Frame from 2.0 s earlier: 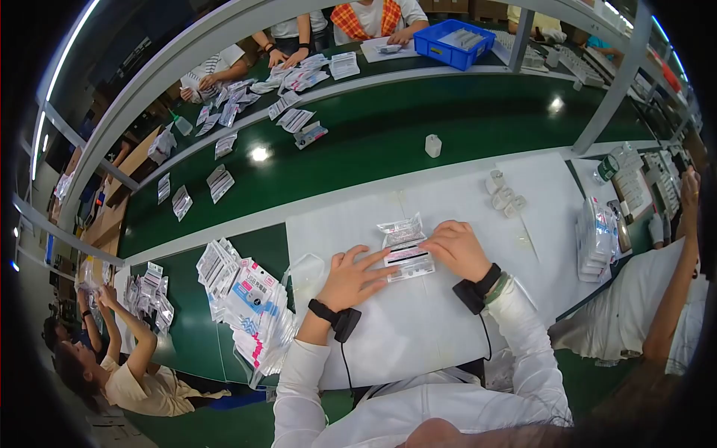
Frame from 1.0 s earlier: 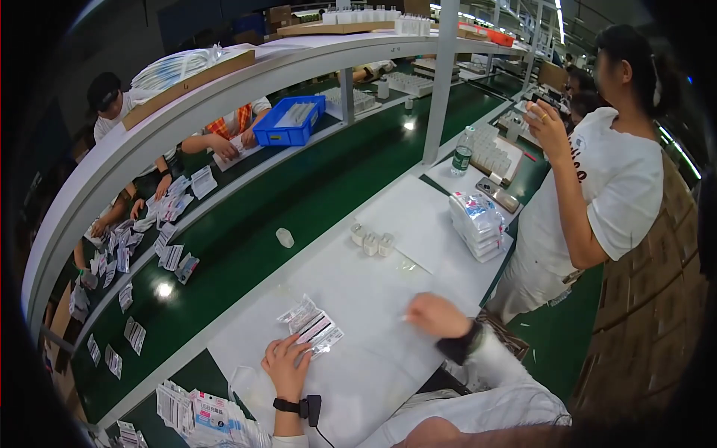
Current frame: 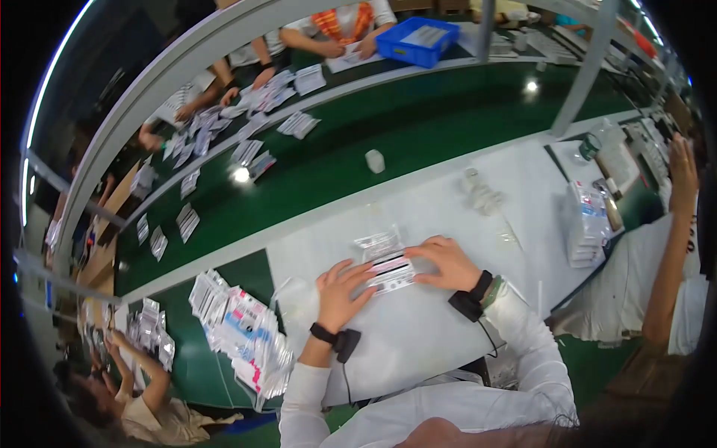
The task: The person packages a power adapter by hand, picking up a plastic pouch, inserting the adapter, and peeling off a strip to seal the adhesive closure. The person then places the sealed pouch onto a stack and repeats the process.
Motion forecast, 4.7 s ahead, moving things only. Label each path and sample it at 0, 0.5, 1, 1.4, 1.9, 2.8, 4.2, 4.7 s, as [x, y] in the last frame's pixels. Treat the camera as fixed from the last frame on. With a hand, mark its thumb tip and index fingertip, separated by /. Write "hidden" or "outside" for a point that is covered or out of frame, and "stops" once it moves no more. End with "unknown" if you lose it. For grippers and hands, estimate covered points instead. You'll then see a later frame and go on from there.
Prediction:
printed silver plastic pouch: [387, 260] [382, 261] [379, 259] [384, 177] [369, 166] stops
printed silver plastic pouch: hidden hidden hidden [245, 319] [340, 259] [401, 260] [407, 260] [400, 253]
small white power adapter: [375, 161] [375, 161] [375, 161] [375, 161] [375, 161] [375, 161] [305, 189] [430, 298]
left hand: [370, 291]/[372, 273] [370, 282]/[371, 269] [304, 302]/[301, 290] [261, 326]/[252, 321] [324, 281]/[328, 267] [401, 280]/[409, 269] [404, 273]/[410, 253] [402, 267]/[408, 255]
right hand: [419, 277]/[405, 254] [409, 271]/[395, 255] [404, 240]/[390, 221] [405, 179]/[395, 152] [364, 276]/[354, 264] [406, 261]/[389, 244] [318, 191]/[312, 175] [426, 288]/[414, 275]

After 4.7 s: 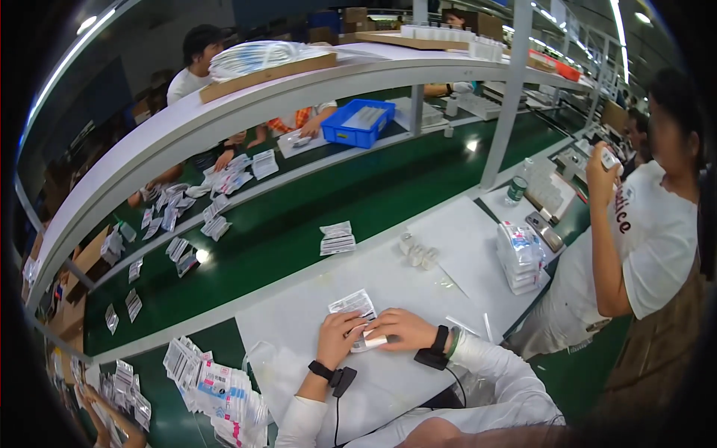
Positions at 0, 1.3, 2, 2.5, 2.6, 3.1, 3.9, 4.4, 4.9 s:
printed silver plastic pouch: [355, 317] [372, 311] stops
thin white adhesive backing strip: hidden hidden hidden hidden hidden hidden [361, 346] [370, 346] [462, 317]
left hand: [359, 329]/[363, 318] [353, 308]/[354, 303] [348, 319]/[349, 310] [353, 350]/[356, 331] [350, 352]/[353, 334] [350, 346]/[357, 331] [357, 341]/[355, 326] [360, 345]/[358, 328] [346, 339]/[355, 326]
right hand: [384, 344]/[369, 334] [372, 321]/[363, 309] [373, 322]/[364, 312] [388, 335]/[374, 321] [388, 334]/[376, 321] [396, 323]/[389, 318] [366, 346]/[368, 341] [376, 349]/[378, 344] [483, 322]/[472, 305]

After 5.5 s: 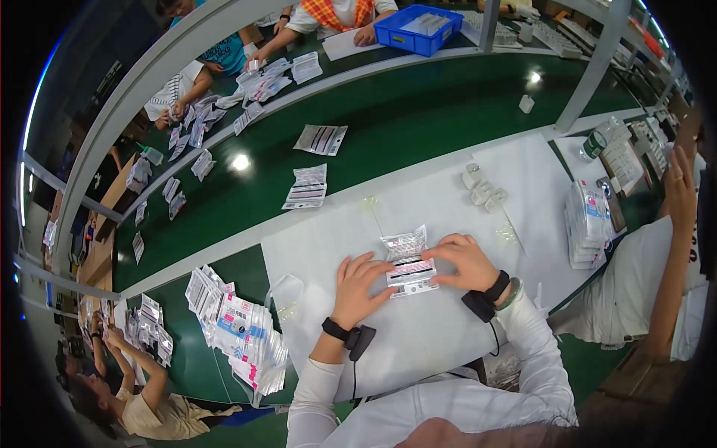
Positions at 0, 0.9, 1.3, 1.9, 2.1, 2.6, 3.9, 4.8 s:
printed silver plastic pouch: [409, 262] [401, 272] [394, 158] stops
printed silver plastic pouch: hidden hidden [247, 317] [373, 258] [406, 256] [413, 274] [416, 262] [417, 259]
small white power adapter: [481, 193] [481, 193] [481, 193] [481, 193] [481, 193] [481, 193] [481, 193] [494, 179]
left hand: [383, 287]/[392, 268] [354, 287]/[353, 271] [259, 319]/[248, 314] [357, 267]/[355, 261] [356, 273]/[346, 260] [408, 287]/[414, 271] [412, 275]/[417, 263] [405, 267]/[425, 254]
right hand: [438, 276]/[425, 257] [431, 243]/[407, 214] [411, 197]/[400, 162] [397, 267]/[387, 245] [414, 238]/[406, 215] [408, 246]/[391, 232] [428, 299]/[401, 242] [490, 190]/[500, 172]

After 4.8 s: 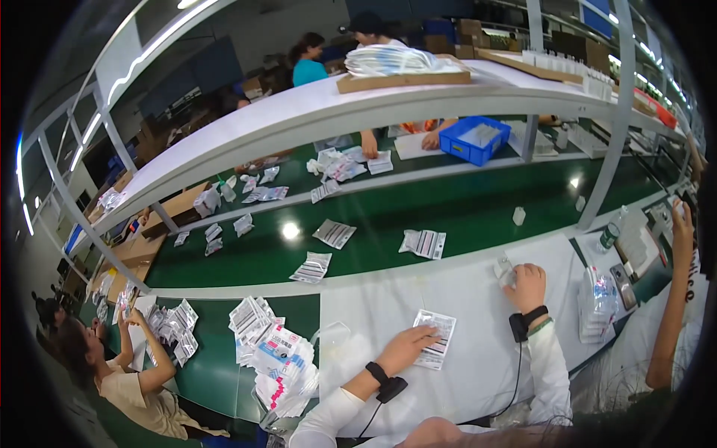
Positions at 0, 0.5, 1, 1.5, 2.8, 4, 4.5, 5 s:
printed silver plastic pouch: [431, 339] [437, 322] [434, 321] [432, 317] [429, 327] [431, 318] [430, 315] [430, 324]
small white power adapter: [510, 278] [451, 320] [445, 338] hidden hidden hidden hidden hidden
thin white adhesive backing strip: hidden hidden hidden hidden hidden hidden [417, 333] [571, 346]
left hand: [420, 344]/[438, 335] [429, 333]/[440, 321] [438, 331]/[442, 324] [438, 327]/[445, 315] [406, 349]/[416, 332] [411, 342]/[415, 332] stops
right hand: [506, 287]/[516, 271] [453, 325]/[449, 306] [447, 354]/[447, 333] [446, 322]/[450, 308] [451, 340]/[445, 328] [414, 347]/[420, 340] [419, 346]/[424, 340] [564, 357]/[564, 348]

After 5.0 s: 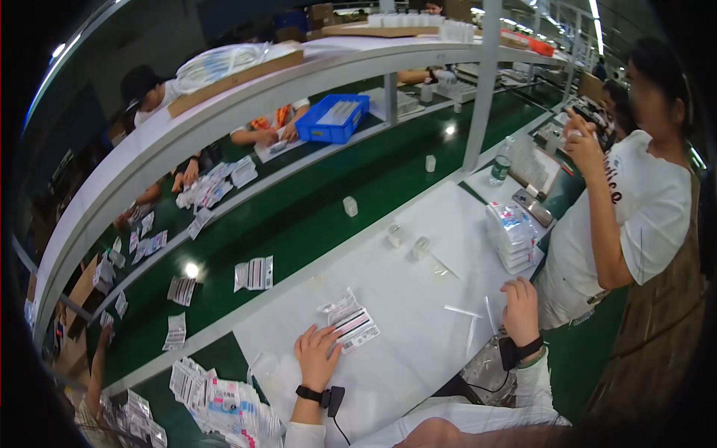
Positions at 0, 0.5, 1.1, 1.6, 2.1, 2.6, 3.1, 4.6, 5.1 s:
printed silver plastic pouch: [348, 320] [348, 321] [350, 317] [346, 324] [295, 251] stops
printed silver plastic pouch: hidden hidden hidden hidden [238, 401] [246, 390] [346, 311] [365, 323] [367, 322]
left hand: [338, 345]/[339, 334] [333, 349]/[340, 331] [341, 342]/[341, 326] [282, 367]/[273, 355] [254, 399]/[250, 396] [255, 385]/[254, 384] [341, 350]/[339, 345] [363, 348]/[365, 343] [368, 334]/[369, 320]
right hand: [502, 303]/[498, 294] [388, 313]/[364, 314] [383, 317]/[366, 313] [366, 294]/[337, 279] [343, 288]/[325, 266] [347, 327]/[330, 309] [353, 294]/[342, 281] [392, 342]/[348, 314] [346, 288]/[327, 261]

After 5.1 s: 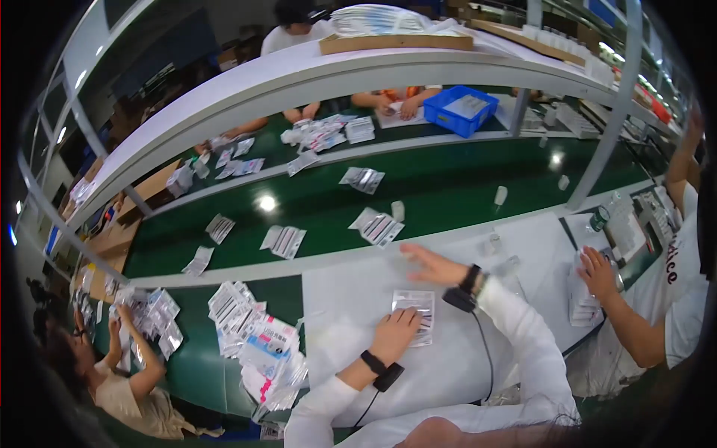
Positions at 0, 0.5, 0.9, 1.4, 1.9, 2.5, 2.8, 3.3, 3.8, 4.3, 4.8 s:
printed silver plastic pouch: [413, 317] [412, 319] [417, 313] [416, 304] [424, 304] [426, 309] [427, 310] [432, 313] stops
small white power adapter: [398, 211] [387, 214] [428, 276] [430, 326] hidden hidden hidden hidden hidden hidden hidden
left hand: [410, 328]/[416, 316] [402, 326]/[416, 319] [411, 317]/[420, 307] [417, 317]/[421, 309] [427, 309]/[431, 298] [420, 303]/[421, 298] [417, 334]/[422, 316] [407, 334]/[411, 319] [409, 307]/[408, 302] [409, 333]/[422, 319] [404, 343]/[424, 332]
right hand: [408, 279]/[400, 248] [388, 220]/[382, 214] [424, 286]/[418, 264] [427, 334]/[426, 317] [439, 314]/[437, 300] [437, 320]/[431, 307] [451, 324]/[443, 310] [457, 325]/[448, 311] [453, 324]/[445, 314] [450, 324]/[441, 310] [455, 312]/[450, 306]

